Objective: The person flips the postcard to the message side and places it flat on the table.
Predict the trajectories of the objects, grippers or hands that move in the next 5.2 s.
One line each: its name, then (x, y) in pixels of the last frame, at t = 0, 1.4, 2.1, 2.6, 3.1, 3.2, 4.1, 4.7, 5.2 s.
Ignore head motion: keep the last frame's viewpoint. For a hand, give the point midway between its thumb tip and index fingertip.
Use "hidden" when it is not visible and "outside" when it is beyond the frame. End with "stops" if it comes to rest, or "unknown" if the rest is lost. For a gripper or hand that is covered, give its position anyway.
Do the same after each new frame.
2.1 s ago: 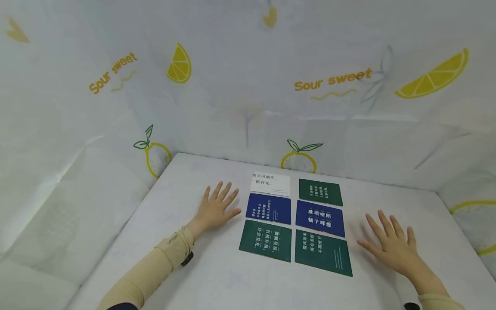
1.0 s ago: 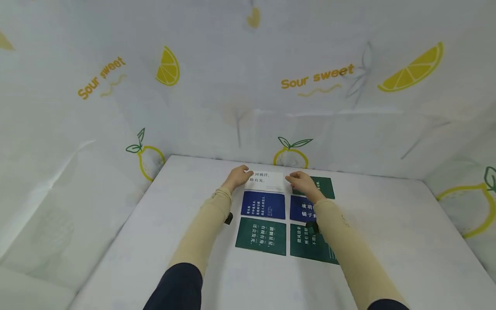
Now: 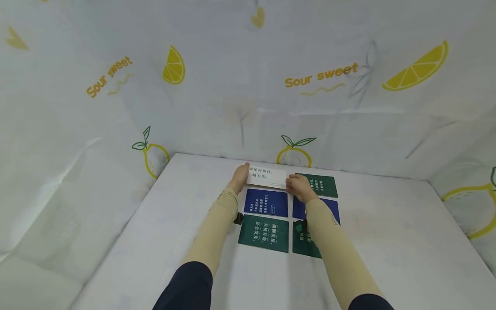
left hand: (252, 164) (259, 166) (258, 179) (257, 186) (257, 182) (256, 180) (286, 168) (293, 171) (293, 171)
right hand: (295, 178) (296, 168) (292, 182) (292, 186) (292, 186) (293, 182) (337, 171) (351, 181) (352, 184)

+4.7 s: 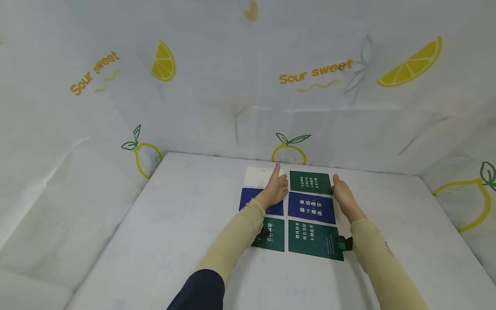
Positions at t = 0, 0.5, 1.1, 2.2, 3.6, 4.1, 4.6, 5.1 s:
green postcard with white back: (311, 183) (310, 183) (307, 175) (309, 171) (307, 182) stops
left hand: (288, 170) (288, 169) (287, 165) (296, 171) (296, 186) (300, 185) (294, 182) (271, 189)
right hand: (346, 178) (346, 181) (341, 175) (336, 176) (333, 188) (336, 187) (320, 179) (288, 192)

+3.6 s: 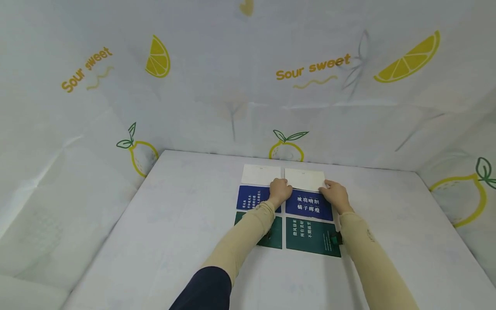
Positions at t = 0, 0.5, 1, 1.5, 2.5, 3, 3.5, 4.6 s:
left hand: (294, 183) (298, 182) (292, 180) (269, 186) (248, 196) (246, 189) (244, 186) (243, 185)
right hand: (331, 185) (334, 184) (317, 176) (286, 190) (284, 200) (288, 195) (291, 189) (289, 188)

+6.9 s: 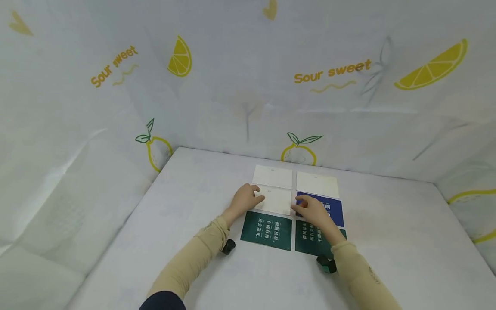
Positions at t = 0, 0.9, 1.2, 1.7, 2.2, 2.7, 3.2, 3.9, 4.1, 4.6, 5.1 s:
blue postcard with large text: (325, 209) (320, 209) (320, 208) (318, 209) (318, 203) (315, 200) (315, 201) (314, 201) (314, 201) (313, 202) (318, 203)
left hand: (267, 195) (305, 202) (306, 202) (305, 202) (301, 199) (299, 198) (297, 196) (295, 196) (295, 195) (298, 197) (305, 200)
right hand: (301, 203) (345, 206) (348, 208) (349, 209) (351, 211) (348, 207) stops

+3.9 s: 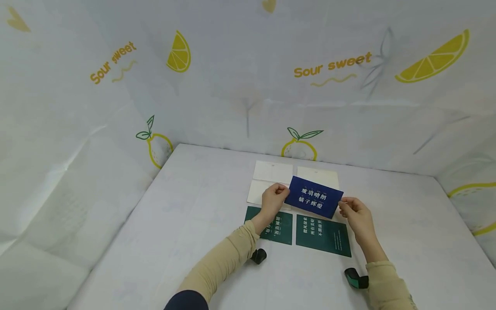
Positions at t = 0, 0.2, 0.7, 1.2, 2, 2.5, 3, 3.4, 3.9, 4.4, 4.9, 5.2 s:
blue postcard with large text: (314, 196) (315, 196) (314, 197) (318, 198) (321, 204) stops
green postcard with white back: (274, 226) (274, 226) (274, 226) (274, 226) (274, 226) (274, 226) (274, 226) (274, 226) (274, 226) (274, 226) (260, 231) (260, 231)
left hand: (295, 192) (295, 190) (298, 193) (306, 195) (309, 202) (309, 205) (311, 203) (311, 197) (292, 194) (270, 210) (264, 213) (261, 212)
right hand: (348, 201) (347, 202) (346, 201) (349, 202) (351, 210) (351, 212) (351, 212) (344, 205) (325, 204) (305, 214) (298, 217) (300, 218)

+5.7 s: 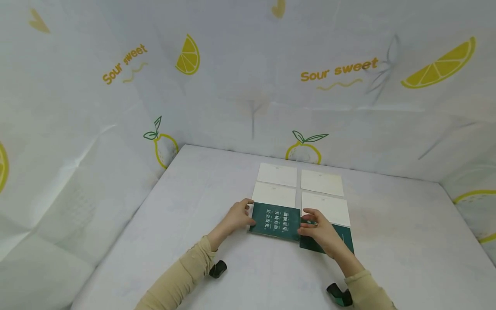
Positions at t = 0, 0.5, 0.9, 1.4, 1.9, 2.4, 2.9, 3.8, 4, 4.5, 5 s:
green postcard with white back: (275, 220) (279, 215) (280, 211) (281, 208) (280, 209) (281, 210) (275, 221) (269, 224) (269, 224) (271, 225) (275, 228)
left hand: (260, 214) (262, 211) (263, 207) (263, 202) (263, 201) (265, 206) (261, 216) (256, 221) (256, 221) (258, 221) (281, 216)
right hand: (307, 221) (309, 217) (310, 215) (312, 210) (314, 208) (309, 211) (301, 222) (294, 228) (294, 228) (294, 226) (312, 224)

